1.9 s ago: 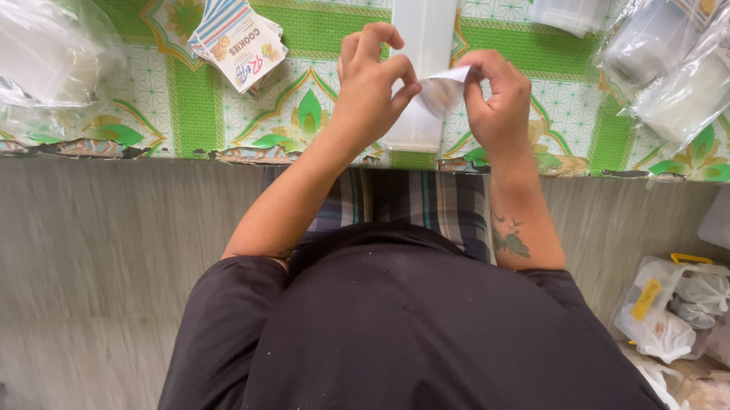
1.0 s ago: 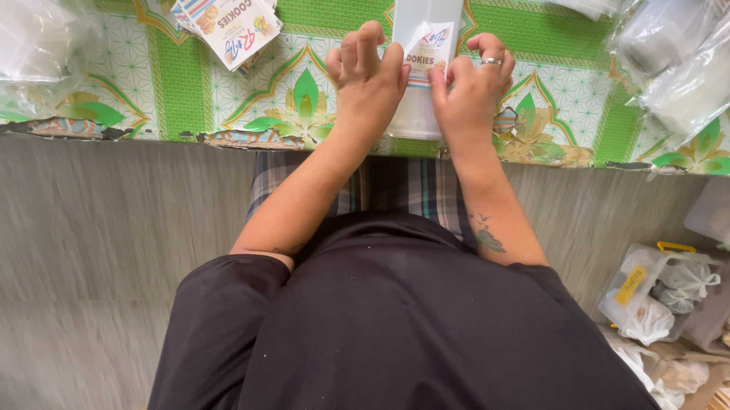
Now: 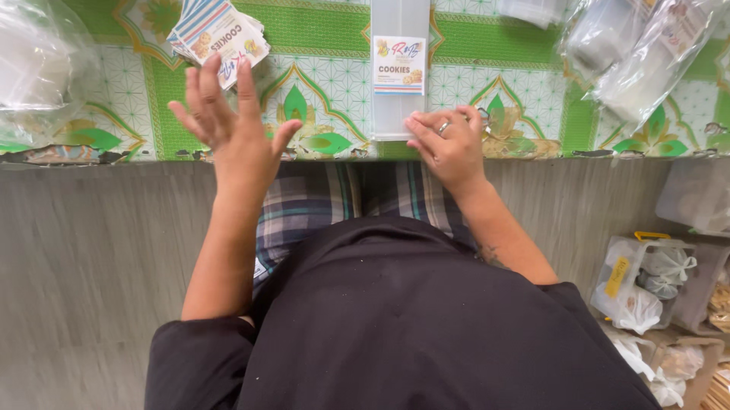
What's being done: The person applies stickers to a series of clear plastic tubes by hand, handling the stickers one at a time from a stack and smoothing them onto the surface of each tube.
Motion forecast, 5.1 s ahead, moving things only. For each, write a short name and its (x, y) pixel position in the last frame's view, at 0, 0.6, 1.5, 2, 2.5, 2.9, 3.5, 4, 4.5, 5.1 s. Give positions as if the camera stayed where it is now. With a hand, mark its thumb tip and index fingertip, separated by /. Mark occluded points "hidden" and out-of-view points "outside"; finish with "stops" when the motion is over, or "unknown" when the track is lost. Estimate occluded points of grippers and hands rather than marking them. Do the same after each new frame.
cookies label sticker: (399, 65) (399, 65) (401, 75) (486, 15) outside outside hidden hidden hidden hidden
clear plastic sleeve: (399, 63) (399, 63) (386, 76) (484, 19) outside outside outside (542, 17) stops
cookies label sticker: (232, 43) (232, 43) (232, 43) (232, 43) (232, 43) (232, 43) (232, 43) (232, 43) (232, 43) (208, 57)
left hand: (304, 128)/(247, 71) (276, 141)/(223, 95) (382, 137)/(373, 134) (379, 141)/(378, 124) (379, 143)/(378, 125) (379, 143)/(377, 125) (386, 145)/(385, 126) (359, 87)/(332, 48) (338, 36)/outside (219, 83)/(210, 67)
right hand: (409, 142)/(409, 123) (418, 141)/(420, 128) (424, 143)/(421, 128) outside (601, 0)/outside outside outside (449, 66)/(470, 25) (447, 84)/(473, 34) (498, 116)/(526, 76)

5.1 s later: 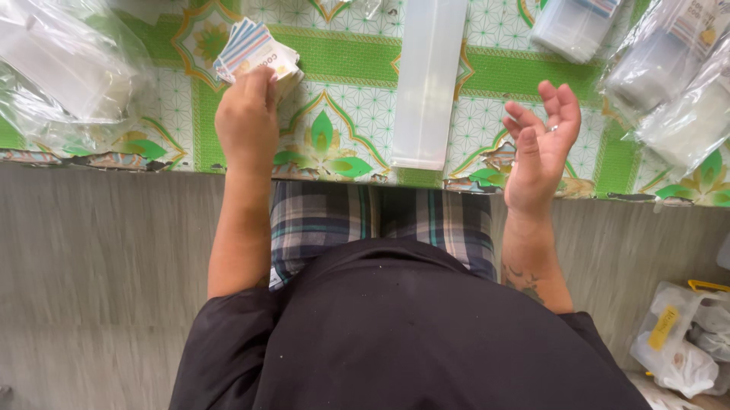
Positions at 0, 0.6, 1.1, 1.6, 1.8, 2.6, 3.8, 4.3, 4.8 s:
cookies label sticker: (269, 63) (409, 137) (404, 161) (411, 175) (415, 174) (405, 183) (424, 171) (547, 131) (460, 121)
left hand: (274, 86)/(269, 72) (405, 167)/(417, 172) (405, 155)/(410, 130) (410, 160)/(411, 151) (415, 164)/(417, 153) (417, 167)/(411, 158) (383, 159)/(394, 126) unknown
right hand: (529, 132)/(562, 96) (456, 147)/(453, 129) (432, 156)/(425, 156) (424, 171)/(425, 163) (420, 166)/(423, 160) (425, 163)/(421, 160) (432, 156)/(435, 152) (541, 133)/(547, 117) (484, 112)/(478, 100)

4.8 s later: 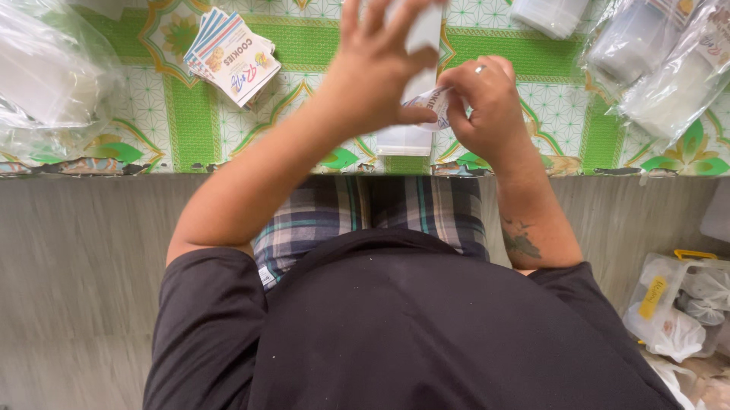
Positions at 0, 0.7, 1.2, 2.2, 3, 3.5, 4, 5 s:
cookies label sticker: (431, 107) (410, 70) (390, 73) (396, 84) (396, 84) (399, 86) hidden hidden
clear plastic sleeve: (415, 75) (415, 75) (415, 75) (415, 75) (415, 75) (395, 72) (539, 9) (512, 20)
right hand: (455, 97)/(448, 85) (419, 82)/(428, 86) (399, 84)/(418, 86) (413, 104)/(416, 64) (398, 139)/(395, 131) (415, 120)/(410, 114) outside (423, 106)/(459, 66)

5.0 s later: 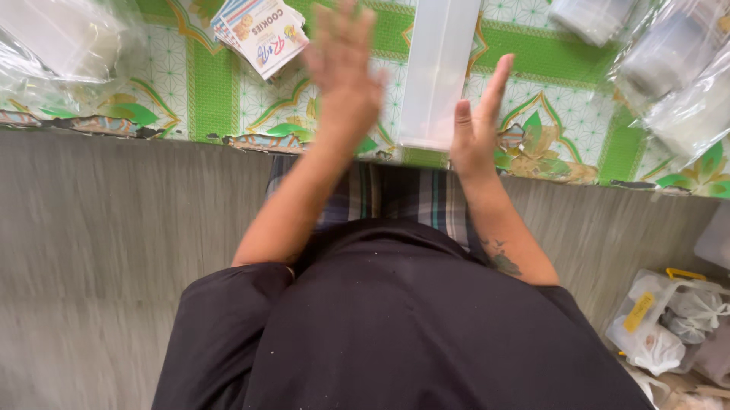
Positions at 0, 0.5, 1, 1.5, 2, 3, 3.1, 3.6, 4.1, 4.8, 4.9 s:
cookies label sticker: (267, 35) (278, 28) (329, 65) (407, 134) (415, 140) (414, 146) (410, 144) (420, 142) (408, 141) (423, 116) (417, 112)
yellow sticker backing paper: hidden hidden hidden hidden hidden hidden hidden hidden hidden (457, 108) (441, 107)
left hand: (385, 73)/(362, 15) (268, 50)/(265, 25) (318, 84)/(323, 85) (400, 130)/(400, 90) (402, 131)/(413, 107) (397, 145)/(410, 133) (394, 140)/(405, 133) (407, 154)/(413, 142) (392, 140)/(406, 137) (403, 136)/(394, 134) (406, 135)/(397, 132)
right hand: (463, 104)/(506, 65) (490, 135)/(533, 89) (463, 132)/(474, 94) (431, 141)/(429, 133) (449, 139)/(431, 134) (442, 140)/(434, 138) (441, 140)/(435, 139) (433, 145)/(431, 144) (448, 140)/(441, 134) (479, 107)/(484, 99) (462, 126)/(481, 104)

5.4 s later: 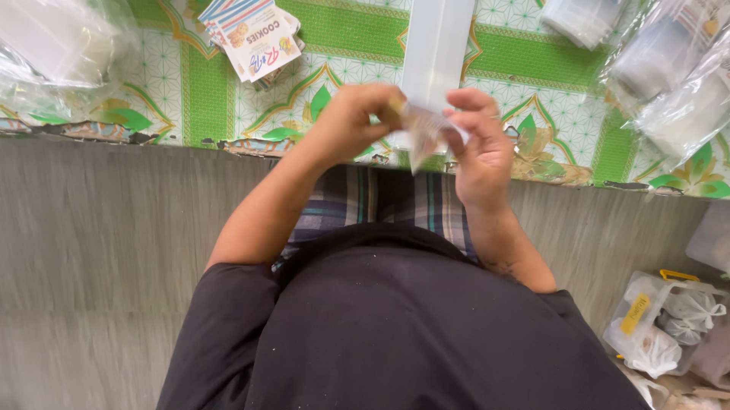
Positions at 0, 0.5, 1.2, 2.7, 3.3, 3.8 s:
cookies label sticker: (425, 133) (463, 114) (462, 59) (425, 75) (432, 76) (432, 76)
left hand: (401, 120)/(407, 103) (445, 80)/(433, 42) (432, 70)/(439, 64) (409, 90)/(395, 51) (392, 90)/(396, 42) (402, 132)/(408, 95)
right hand: (445, 131)/(447, 126) (481, 110)/(479, 100) (475, 83)/(472, 80) (441, 102)/(452, 68) (426, 143)/(440, 96) (435, 146)/(429, 132)

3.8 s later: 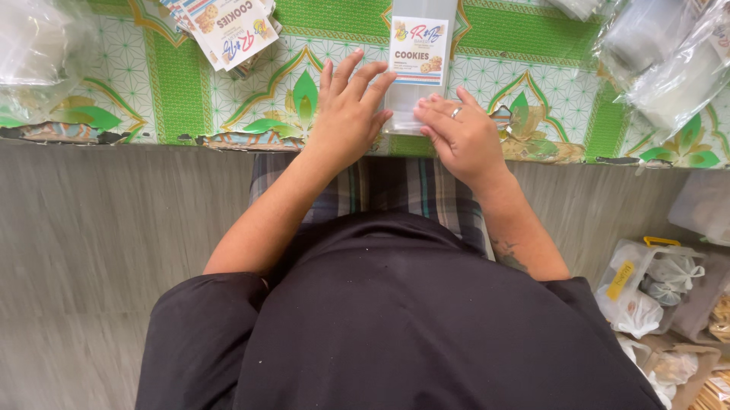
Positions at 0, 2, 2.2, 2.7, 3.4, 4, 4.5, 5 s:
clear plastic sleeve: (419, 52) hidden (565, 11) (594, 5) stops
cookies label sticker: (236, 28) (236, 28) (236, 28) (236, 28) (236, 28) (236, 28) (232, 15) (391, 122)
left hand: (388, 115)/(392, 74) (383, 118)/(382, 116) (382, 122)/(383, 120) (399, 104)/(383, 44) (410, 101)/(382, 48) (256, 45)/outside (239, 36)/(234, 37) (384, 126)/(372, 129)
right hand: (423, 128)/(417, 113) outside (597, 5)/(608, 3) (455, 72)/(479, 19) (422, 83)/(442, 40) (441, 91)/(484, 37) (447, 102)/(492, 42) (411, 97)/(416, 80)

